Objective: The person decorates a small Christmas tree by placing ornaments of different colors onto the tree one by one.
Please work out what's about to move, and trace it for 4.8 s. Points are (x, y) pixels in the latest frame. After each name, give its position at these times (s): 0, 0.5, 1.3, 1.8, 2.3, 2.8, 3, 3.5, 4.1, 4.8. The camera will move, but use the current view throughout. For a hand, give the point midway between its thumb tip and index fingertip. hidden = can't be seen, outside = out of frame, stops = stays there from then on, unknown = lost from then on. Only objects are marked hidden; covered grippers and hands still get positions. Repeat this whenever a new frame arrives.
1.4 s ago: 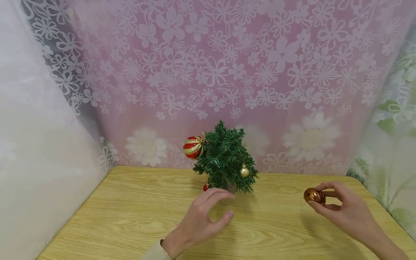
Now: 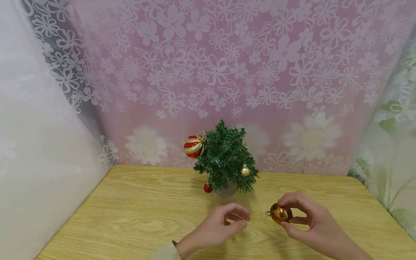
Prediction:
shiny copper-orange ball ornament: (280, 213) (275, 215) (280, 214) (281, 220) (265, 222) (251, 220) (249, 220) (244, 210) (238, 195) (231, 181)
left hand: (254, 218) (261, 218) (256, 213) (257, 214) (257, 214) (249, 207) (247, 205) (241, 195) (234, 179) (227, 163)
right hand: (283, 213) (278, 216) (279, 214) (270, 218) (266, 217) (261, 211) (259, 208) (253, 197) (248, 180) (240, 164)

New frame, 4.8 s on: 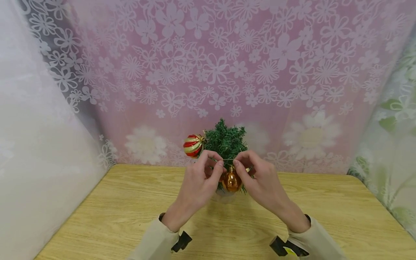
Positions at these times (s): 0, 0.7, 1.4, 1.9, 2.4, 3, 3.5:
shiny copper-orange ball ornament: (231, 181) (228, 171) (228, 168) (227, 167) (232, 170) stops
left hand: (227, 162) (225, 150) (226, 148) (225, 147) (231, 151) (231, 156) (230, 159)
right hand: (239, 163) (235, 152) (235, 150) (235, 152) (238, 153) stops

